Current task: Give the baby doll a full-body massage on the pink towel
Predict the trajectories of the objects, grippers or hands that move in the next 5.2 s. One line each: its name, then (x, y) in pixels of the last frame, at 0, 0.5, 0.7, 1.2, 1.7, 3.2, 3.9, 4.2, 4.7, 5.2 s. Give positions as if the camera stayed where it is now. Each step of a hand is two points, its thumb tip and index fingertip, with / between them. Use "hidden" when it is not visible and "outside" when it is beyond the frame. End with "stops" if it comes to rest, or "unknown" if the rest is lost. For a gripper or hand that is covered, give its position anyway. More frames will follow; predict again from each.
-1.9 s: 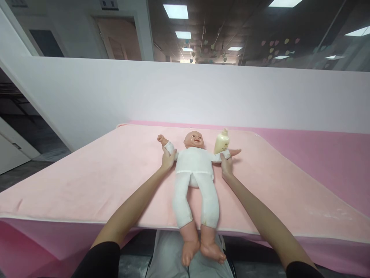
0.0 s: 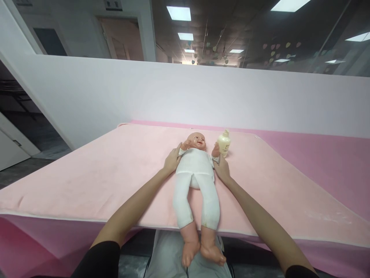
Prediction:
left hand: (181, 155)/(181, 143) (174, 148)/(165, 142) (182, 155)/(180, 143) (181, 155)/(181, 144) (170, 148)/(168, 145) unknown
right hand: (214, 160)/(214, 153) (225, 155)/(229, 153) (214, 160)/(214, 152) (214, 158)/(216, 153) (224, 154)/(225, 150) (213, 156)/(210, 158) (214, 163)/(211, 157) (216, 166)/(216, 166) (213, 160)/(209, 157) (211, 156)/(209, 160)

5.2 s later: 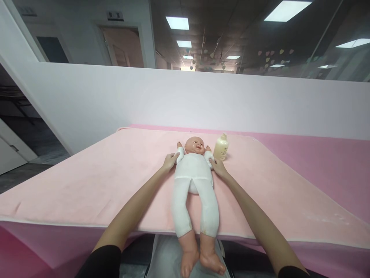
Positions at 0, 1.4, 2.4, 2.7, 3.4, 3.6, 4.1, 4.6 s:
left hand: (181, 153)/(180, 159) (178, 159)/(181, 155) (175, 166)/(173, 163) (176, 164)/(177, 160) (179, 156)/(179, 157) (176, 164)/(177, 160) (175, 165)/(173, 163) (178, 158)/(179, 156)
right hand: (209, 159)/(208, 163) (211, 163)/(209, 162) (213, 167)/(211, 166) (213, 167)/(211, 163) (210, 161)/(209, 162) (211, 167)/(210, 162) (215, 168)/(213, 166) (210, 163)/(209, 162)

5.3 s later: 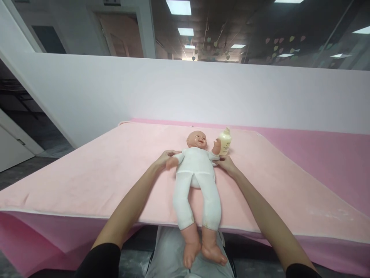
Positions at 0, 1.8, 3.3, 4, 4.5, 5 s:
right hand: (213, 161)/(212, 158) (216, 161)/(212, 157) (214, 161)/(212, 159) (209, 162)/(211, 155) (230, 153)/(233, 153) (247, 155)/(249, 155)

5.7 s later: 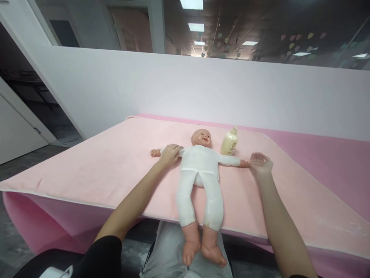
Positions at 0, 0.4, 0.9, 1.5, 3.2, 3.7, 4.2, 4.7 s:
left hand: (180, 153)/(184, 150) (198, 247)/(208, 245) (190, 245)/(188, 251) (168, 221)/(155, 218) (170, 219)/(161, 209) (189, 175)/(185, 170) (187, 192)/(180, 187) (174, 197)/(162, 189)
right hand: (259, 156)/(261, 154) (222, 155)/(222, 156) (233, 154)/(231, 159) (236, 153)/(247, 148) (238, 156)/(247, 159) (215, 158)/(214, 146) (217, 154)/(225, 147) unknown

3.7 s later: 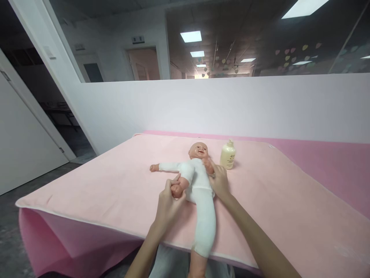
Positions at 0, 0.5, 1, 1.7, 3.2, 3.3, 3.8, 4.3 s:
left hand: (182, 191)/(179, 186) (178, 211)/(170, 204) (161, 215)/(150, 207) (176, 200)/(170, 194) (164, 212)/(153, 204) (173, 202)/(164, 195) (173, 225)/(167, 218) (184, 188)/(180, 179)
right hand: (211, 172)/(209, 159) (214, 168)/(223, 160) unknown

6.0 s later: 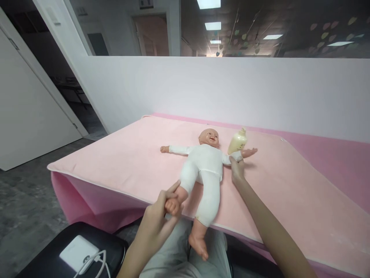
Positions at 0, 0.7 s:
left hand: (180, 206)/(178, 198) (181, 228)/(181, 216)
right hand: (229, 158)/(230, 154) (223, 161)/(221, 155)

